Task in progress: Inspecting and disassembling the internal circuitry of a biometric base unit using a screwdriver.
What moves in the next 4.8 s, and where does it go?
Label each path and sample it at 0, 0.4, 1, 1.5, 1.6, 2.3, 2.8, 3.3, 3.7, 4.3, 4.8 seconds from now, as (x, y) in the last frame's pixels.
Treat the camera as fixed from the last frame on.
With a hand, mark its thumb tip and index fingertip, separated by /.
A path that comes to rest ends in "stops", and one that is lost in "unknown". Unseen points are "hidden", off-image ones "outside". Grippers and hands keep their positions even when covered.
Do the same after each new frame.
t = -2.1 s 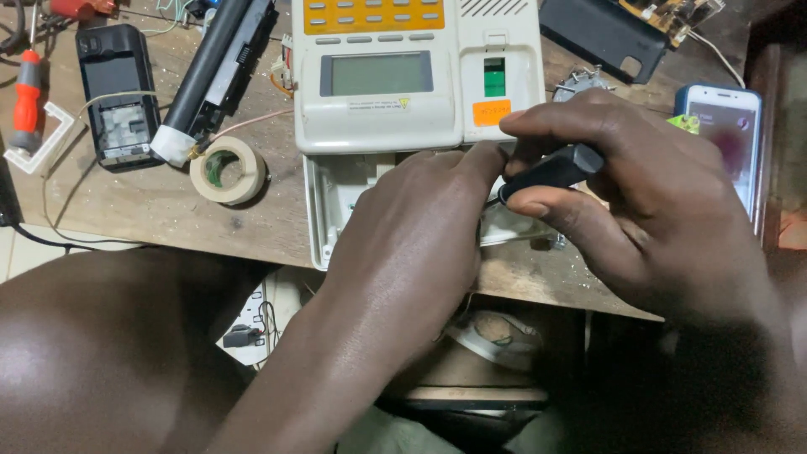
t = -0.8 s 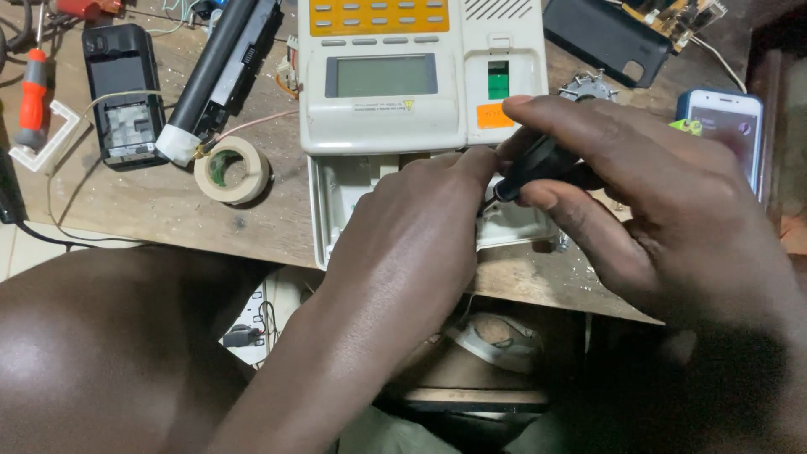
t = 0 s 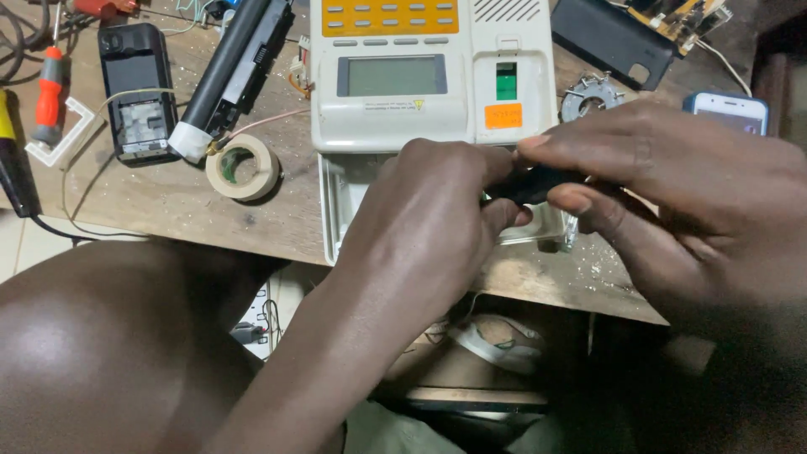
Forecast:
black-handled screwdriver: (530, 184) (543, 167) (553, 155) (546, 151) (564, 160) (547, 149) (512, 147) (528, 156) (545, 169) (550, 163) (562, 163)
left hand: (505, 214)/(529, 192) (516, 206)/(546, 167) (519, 201)/(530, 165) (543, 206)/(532, 159) (530, 202)/(535, 162) (510, 199)/(508, 187) (491, 203)/(514, 179) (504, 198)/(515, 174) (520, 205)/(532, 168) (508, 214)/(508, 173) (539, 207)/(506, 187)
right hand: (552, 186)/(534, 133) (506, 171)/(572, 132) (521, 152)/(584, 121) (522, 141)/(565, 130) (520, 152)/(583, 139) (493, 148)/(524, 124) (499, 146)/(524, 116) (519, 150)/(520, 126) (527, 158)/(545, 130) (522, 172)/(534, 121) (538, 178)/(547, 124)

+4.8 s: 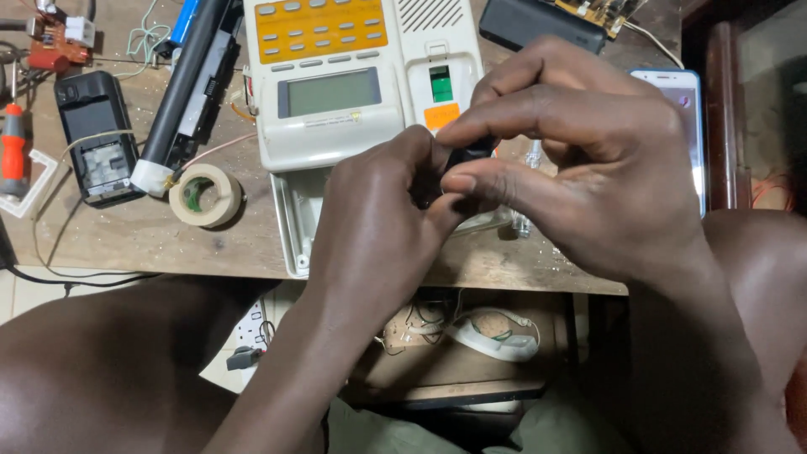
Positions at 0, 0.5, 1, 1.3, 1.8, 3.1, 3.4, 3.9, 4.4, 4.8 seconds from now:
black-handled screwdriver: (467, 154) (456, 158) (530, 119) (636, 67) (606, 123) (572, 87) (563, 89) (565, 79) hidden hidden
left hand: (474, 196)/(440, 182) (426, 205)/(444, 181) (433, 191)/(457, 194) (410, 210)/(445, 182) (529, 123)/(519, 104) (615, 356)/(608, 351) (614, 360)/(607, 356) (622, 371)/(610, 365) (623, 367)/(611, 366) (632, 372)/(613, 365)
right hand: (447, 171)/(447, 120) (446, 165)/(449, 109) (557, 106)/(568, 38) (688, 50)/(646, 21) (539, 138)/(542, 114) (538, 89)/(530, 63) (536, 92)/(528, 67) (538, 85)/(529, 66) (535, 70)/(540, 63) (537, 67)/(543, 59)

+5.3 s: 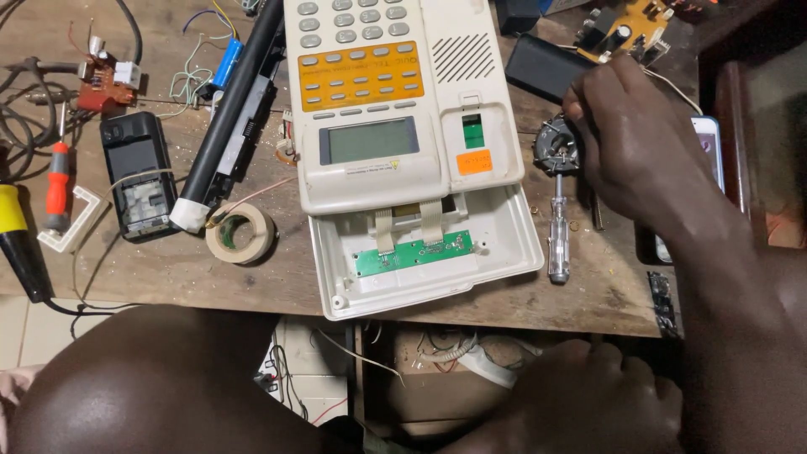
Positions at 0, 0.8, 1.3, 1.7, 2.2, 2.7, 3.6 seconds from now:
black-handled screwdriver: hidden hidden (603, 155) (697, 104) (710, 125) (668, 146) (543, 174)
small metal screw: hidden hidden (540, 176) (550, 167) (542, 173) (510, 189) hidden
left hand: (665, 415)/(640, 401) (637, 319)/(631, 317) (539, 189)/(555, 178) (537, 176)/(545, 161) (538, 186)/(542, 166) (506, 189)/(516, 185) (439, 239)/(444, 251)
right hand: (573, 105)/(578, 106) (576, 119)/(575, 136) (565, 165)/(555, 164) (680, 107)/(656, 55) outside/(790, 32) (698, 142)/(707, 68) (554, 180)/(563, 123)

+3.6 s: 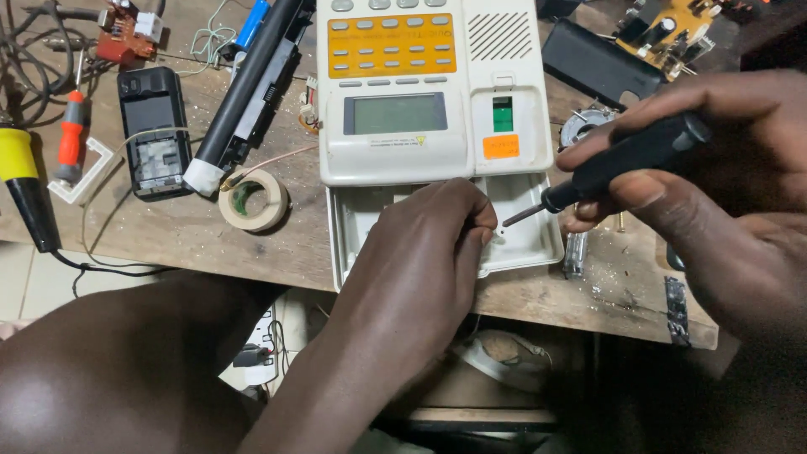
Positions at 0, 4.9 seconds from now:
black-handled screwdriver: (605, 169) (612, 189)
left hand: (480, 229)/(484, 241) (438, 234)/(450, 226)
right hand: (619, 175)/(632, 117) (604, 209)/(614, 152)

